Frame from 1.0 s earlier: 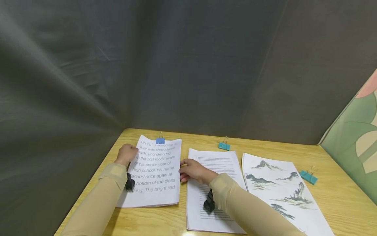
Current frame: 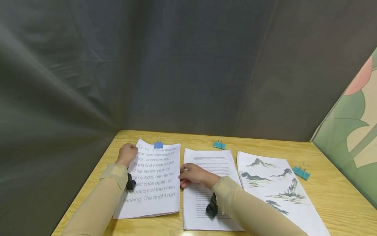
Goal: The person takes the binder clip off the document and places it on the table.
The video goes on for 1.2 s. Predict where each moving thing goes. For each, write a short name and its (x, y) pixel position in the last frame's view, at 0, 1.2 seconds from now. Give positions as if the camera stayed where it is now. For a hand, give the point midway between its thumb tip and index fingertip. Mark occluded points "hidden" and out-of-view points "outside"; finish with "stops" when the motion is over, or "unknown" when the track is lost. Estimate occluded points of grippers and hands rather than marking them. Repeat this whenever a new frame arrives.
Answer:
right hand: (182, 176) (185, 157)

